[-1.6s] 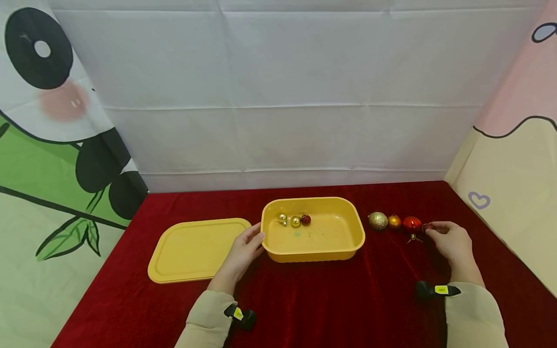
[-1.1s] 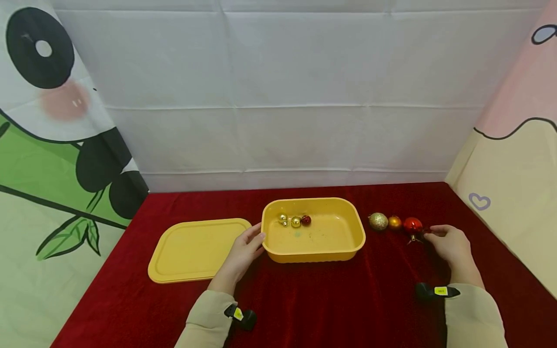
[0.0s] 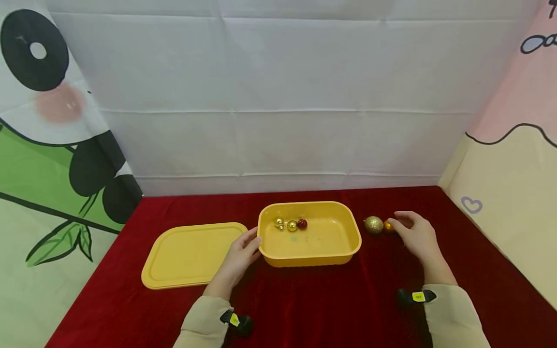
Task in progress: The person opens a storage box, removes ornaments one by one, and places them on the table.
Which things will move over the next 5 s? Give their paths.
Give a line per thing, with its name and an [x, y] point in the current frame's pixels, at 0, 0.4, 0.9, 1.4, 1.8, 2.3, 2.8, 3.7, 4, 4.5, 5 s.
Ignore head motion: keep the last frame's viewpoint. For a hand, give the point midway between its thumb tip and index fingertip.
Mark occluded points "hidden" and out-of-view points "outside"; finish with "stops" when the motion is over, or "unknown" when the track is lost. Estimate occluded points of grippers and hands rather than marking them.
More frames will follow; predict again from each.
right hand: [386, 215] [364, 215] [346, 214] [326, 215] [313, 216] [304, 215] [295, 215] [294, 222] stops

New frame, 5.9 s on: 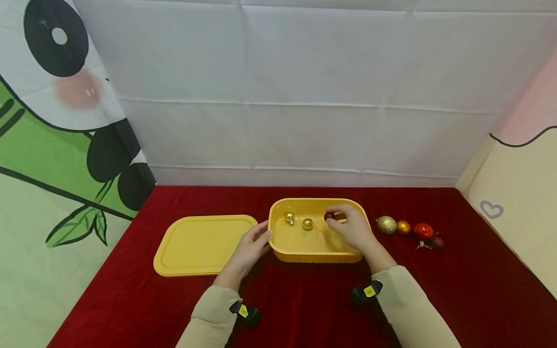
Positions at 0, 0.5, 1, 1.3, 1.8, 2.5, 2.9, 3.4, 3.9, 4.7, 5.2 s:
small shiny dark red ball ornament: [329, 217] [337, 216] [355, 216] [364, 214] [377, 211] [404, 210] [412, 211] [415, 216] [415, 225] [413, 233] [411, 235]
right hand: [320, 215] [326, 213] [343, 213] [351, 213] [365, 208] [391, 206] [400, 207] [404, 214] [403, 222] [401, 230] [401, 230]

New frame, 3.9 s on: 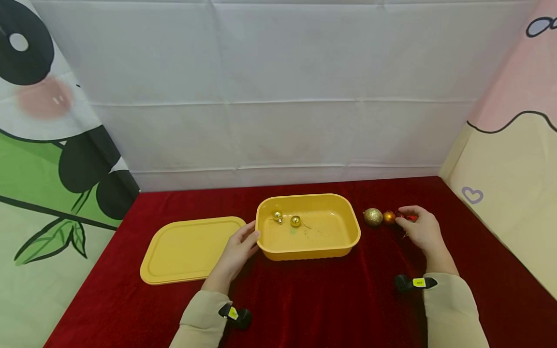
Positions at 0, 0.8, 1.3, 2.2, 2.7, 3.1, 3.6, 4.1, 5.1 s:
small shiny dark red ball ornament: [400, 216] [399, 224] [397, 226] hidden hidden hidden [397, 229] stops
right hand: [389, 213] [388, 222] [388, 221] [372, 211] [353, 211] [342, 212] [322, 215] [305, 219] [286, 218]

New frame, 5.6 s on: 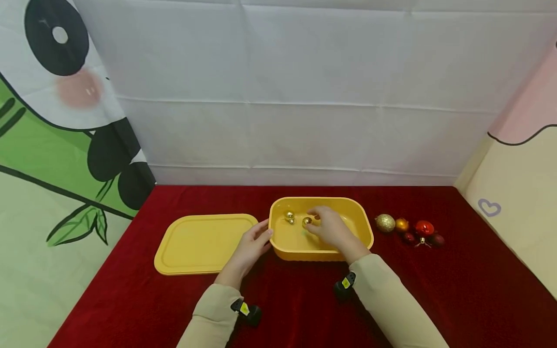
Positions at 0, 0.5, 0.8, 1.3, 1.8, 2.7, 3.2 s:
small shiny gold ball ornament: [307, 222] [307, 222] [306, 223] [308, 224] [311, 219] [326, 217] [345, 215]
right hand: [298, 219] [296, 221] [295, 223] [299, 224] [302, 220] [318, 217] [337, 215]

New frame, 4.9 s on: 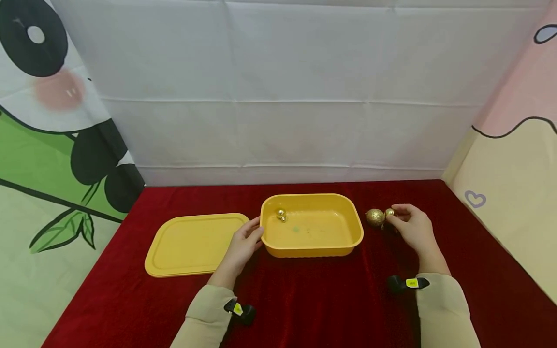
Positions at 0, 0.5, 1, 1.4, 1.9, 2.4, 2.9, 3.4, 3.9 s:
small shiny gold ball ornament: [390, 213] [390, 217] [388, 223] [388, 226] stops
right hand: [381, 211] [381, 217] [380, 223] [379, 226] [380, 222] [379, 215] [364, 208] [348, 206] [328, 210]

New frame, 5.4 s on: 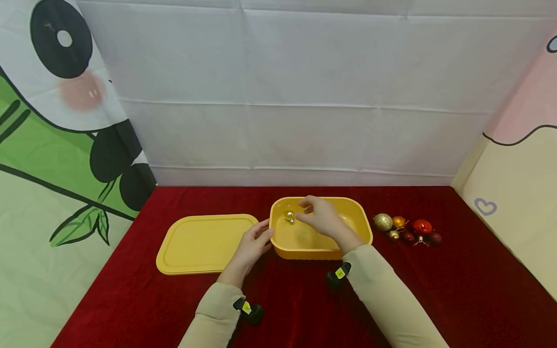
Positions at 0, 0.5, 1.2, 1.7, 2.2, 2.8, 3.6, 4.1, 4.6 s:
small shiny gold ball ornament: [290, 217] [290, 217] [290, 215] [290, 218] [288, 221] [288, 221] [288, 219] [296, 217] [308, 218]
right hand: [289, 210] [280, 209] [279, 214] [282, 220] [279, 221] [279, 221] [279, 221] [287, 220] [299, 220]

